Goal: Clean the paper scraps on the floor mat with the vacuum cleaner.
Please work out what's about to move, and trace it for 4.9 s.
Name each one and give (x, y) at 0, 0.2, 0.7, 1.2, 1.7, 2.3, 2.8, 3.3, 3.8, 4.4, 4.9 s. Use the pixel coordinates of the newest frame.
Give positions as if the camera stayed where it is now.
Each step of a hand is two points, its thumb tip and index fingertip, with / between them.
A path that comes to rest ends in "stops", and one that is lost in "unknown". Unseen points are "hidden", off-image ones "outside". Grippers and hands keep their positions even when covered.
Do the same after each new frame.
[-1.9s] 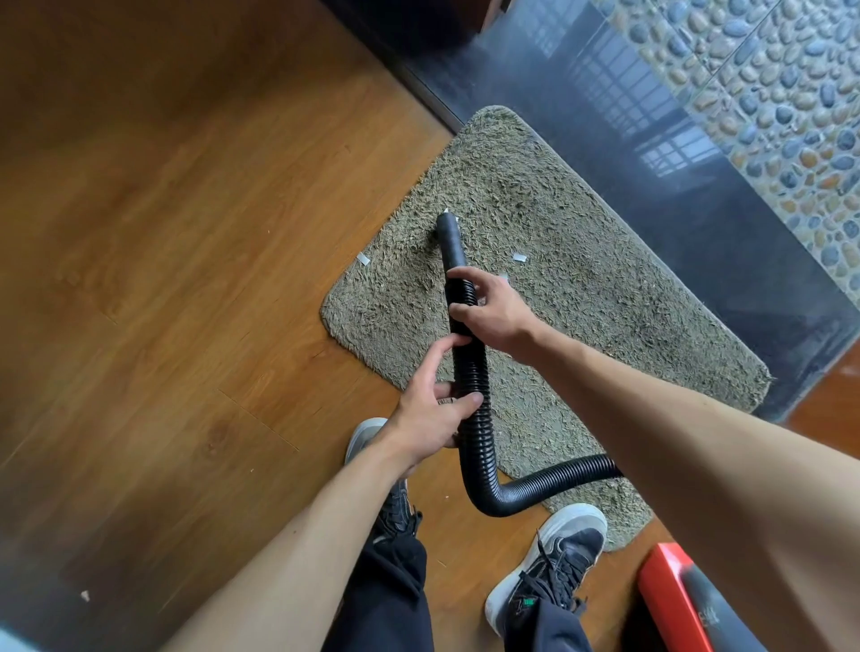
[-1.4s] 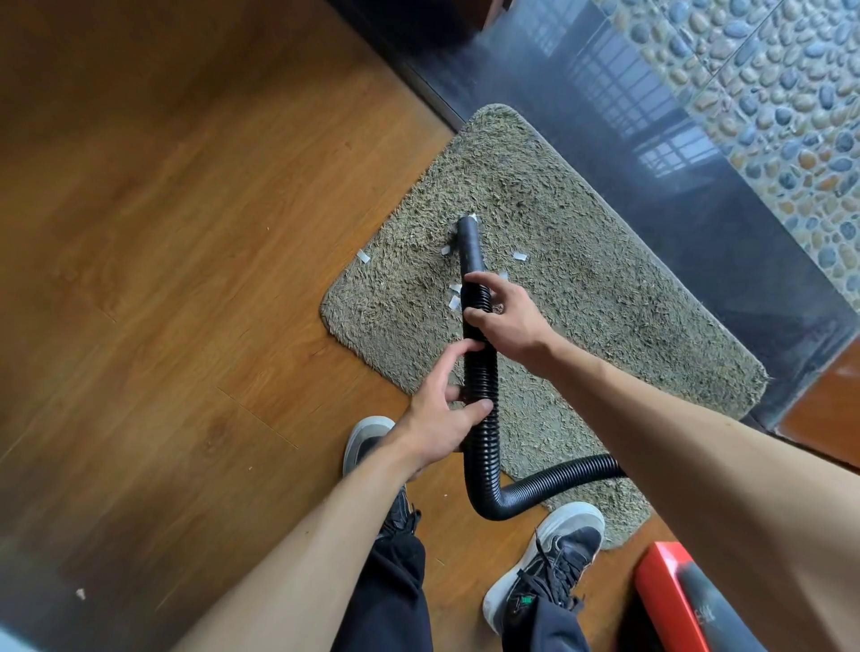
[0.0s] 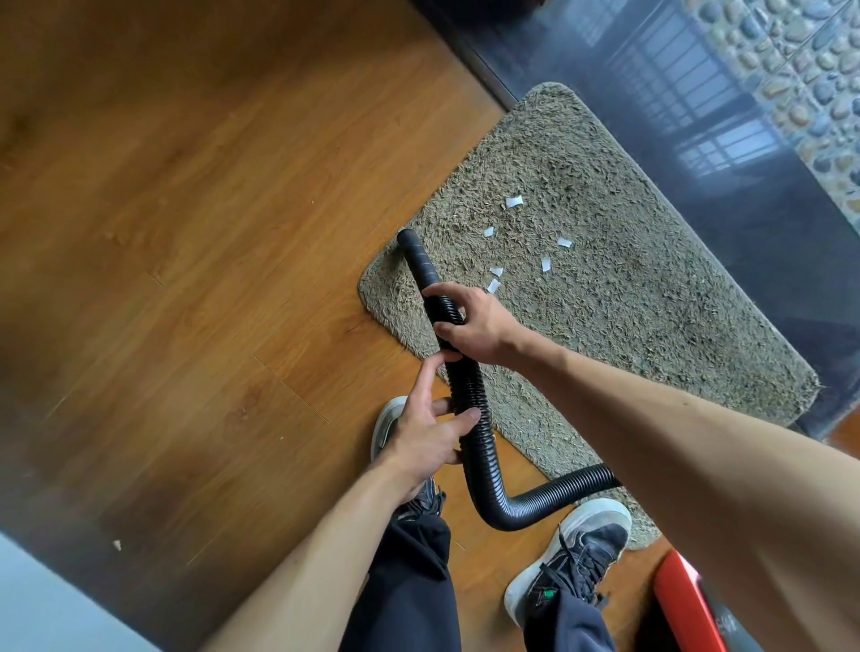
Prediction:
black ribbed vacuum hose: (477, 438) (477, 439) (474, 449) (471, 436) (472, 449) (456, 461) (496, 453) (512, 427) (497, 410) (526, 429) (551, 468)
left hand: (481, 413)/(463, 353) (480, 413)/(463, 352) (479, 424)/(467, 366) (478, 406)/(459, 345) (478, 421)/(473, 364) (456, 431)/(442, 372) (506, 419)/(509, 362) (525, 397)/(527, 340) (508, 383)/(514, 327) (542, 397)/(556, 342) (574, 430)/(591, 379)
right hand: (441, 324)/(425, 292) (441, 323)/(429, 288) (438, 334)/(422, 301) (443, 319)/(429, 286) (452, 329)/(444, 294) (421, 341)/(408, 308) (491, 331)/(483, 296) (511, 305)/(507, 271) (500, 290)/(501, 254) (536, 306)/(535, 274) (567, 343)/(568, 310)

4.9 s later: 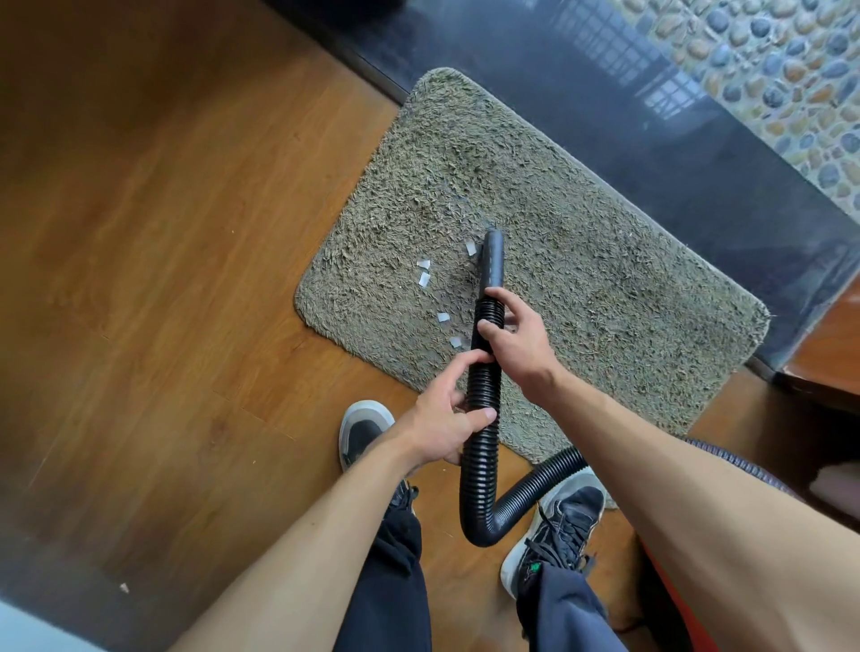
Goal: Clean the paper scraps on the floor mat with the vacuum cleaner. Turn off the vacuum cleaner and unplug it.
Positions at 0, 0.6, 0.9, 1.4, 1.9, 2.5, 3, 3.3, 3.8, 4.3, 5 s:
black ribbed vacuum hose: (480, 449) (468, 470) (471, 460) (449, 484) (454, 504) (450, 549) (465, 551) (475, 587) (478, 579) (560, 575) hidden
left hand: (491, 410)/(499, 358) (478, 438)/(483, 386) (482, 423)/(488, 373) (454, 450)/(448, 397) (462, 470)/(458, 417) (458, 517)/(452, 459) (476, 516)/(473, 461) (485, 553)/(484, 492) (492, 542)/(495, 483) (587, 529)/(626, 464) unknown
right hand: (484, 325)/(483, 292) (459, 348)/(456, 311) (469, 336)/(467, 302) (427, 360)/(420, 325) (437, 375)/(431, 340) (430, 417)/(425, 381) (450, 415)/(446, 379) (456, 444)/(452, 408) (473, 433)/(471, 397) (600, 390)/(615, 335) unknown

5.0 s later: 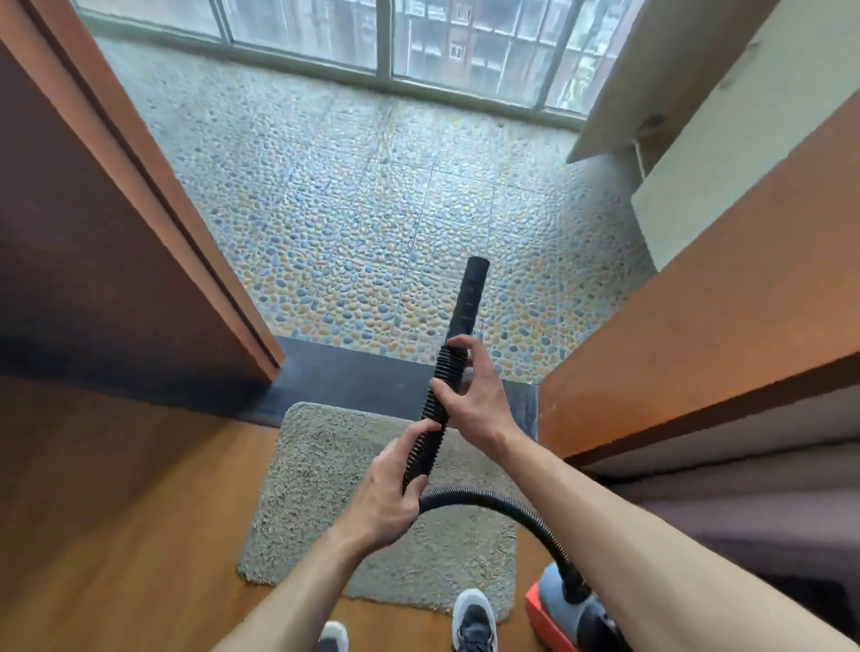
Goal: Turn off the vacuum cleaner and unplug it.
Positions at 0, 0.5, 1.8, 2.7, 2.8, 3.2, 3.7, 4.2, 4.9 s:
black ribbed vacuum hose: (419, 464) (553, 505) outside outside outside outside outside outside outside
left hand: (419, 481)/(441, 425) (520, 532)/(571, 475) outside outside outside outside outside outside outside
right hand: (433, 382)/(444, 348) (592, 424)/(642, 391) outside outside outside outside outside outside outside

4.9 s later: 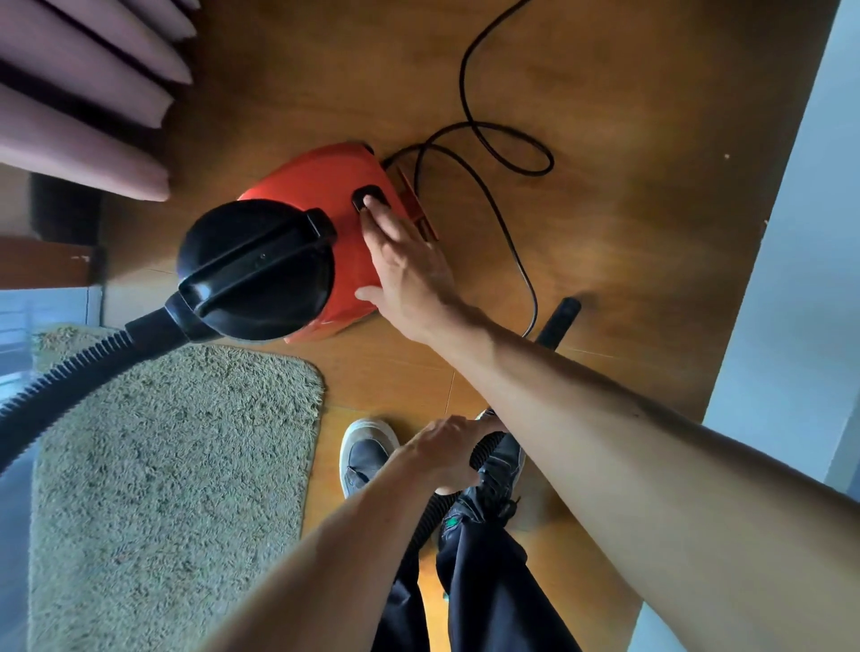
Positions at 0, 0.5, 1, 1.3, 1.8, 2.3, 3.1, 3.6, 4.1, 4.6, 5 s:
black ribbed vacuum hose: (430, 515) (417, 517) (410, 521) (405, 533) (413, 459) (410, 448) (599, 295) (599, 295) (599, 295) (599, 295) hidden
left hand: (478, 471)/(503, 422) (472, 475)/(502, 416) (471, 475)/(500, 418) (464, 477)/(491, 418) (407, 504)/(421, 446) (401, 489)/(414, 436) unknown
right hand: (356, 290)/(366, 205) (438, 266)/(457, 224) (508, 397)/(540, 362) (494, 406)/(528, 364) (468, 422)/(492, 388) (457, 420)/(484, 389) unknown

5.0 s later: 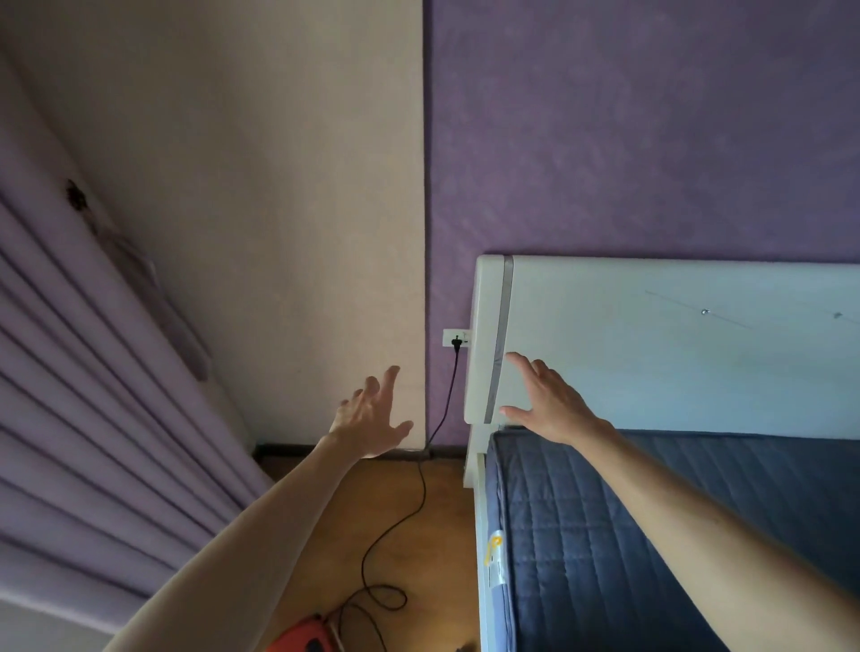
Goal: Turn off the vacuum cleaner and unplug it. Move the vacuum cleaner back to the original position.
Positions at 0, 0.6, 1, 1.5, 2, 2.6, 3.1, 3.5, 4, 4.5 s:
black power cord with plug: (457, 344) (457, 344) (457, 344) (457, 344) (457, 346) (456, 343) (453, 363) (448, 361) (394, 380) (277, 427)
left hand: (411, 419)/(395, 363) (433, 382)/(417, 341) (433, 388)/(420, 359) (459, 412)/(455, 398) (444, 425)/(446, 426) (444, 424)/(447, 424) (438, 447)/(441, 451) (436, 457)/(441, 461) (393, 508)/(402, 506) (305, 578)/(311, 567)
right hand: (500, 406)/(508, 352) (489, 359)/(496, 317) (454, 357)/(462, 327) (447, 359)/(460, 340) (454, 350)/(462, 348) (456, 356)/(463, 349) (455, 373)/(459, 368) (450, 369)/(453, 363) (399, 395)/(400, 383) (284, 439)/(287, 425)

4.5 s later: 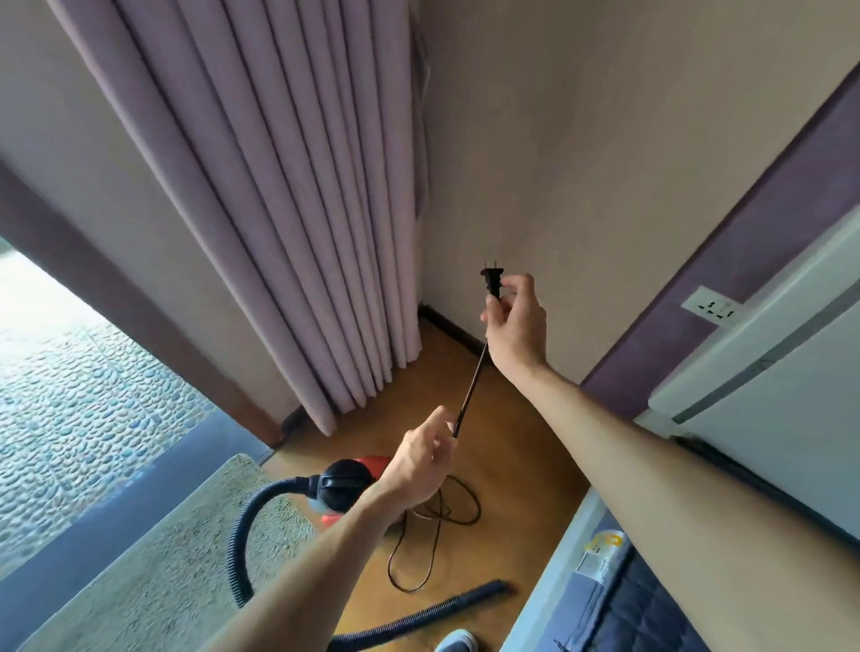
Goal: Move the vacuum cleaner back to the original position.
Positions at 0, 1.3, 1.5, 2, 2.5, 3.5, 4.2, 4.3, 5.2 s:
black power cord with plug: (492, 280) (214, 288) (190, 304) (212, 358) (228, 428) (307, 461) (313, 480) (312, 481) (315, 488)
left hand: (445, 438)/(457, 434) (275, 426)/(270, 419) (277, 425)/(274, 417) (333, 435)/(330, 425) (354, 486)/(349, 480) (403, 467)/(398, 463) (398, 487)/(392, 483) (396, 487)/(391, 484) (356, 597)/(350, 628)
right hand: (492, 296)/(501, 284) (225, 301)/(227, 290) (204, 315)/(204, 303) (231, 368)/(223, 361) (246, 433)/(240, 427) (317, 460)/(311, 459) (322, 479)/(317, 477) stops

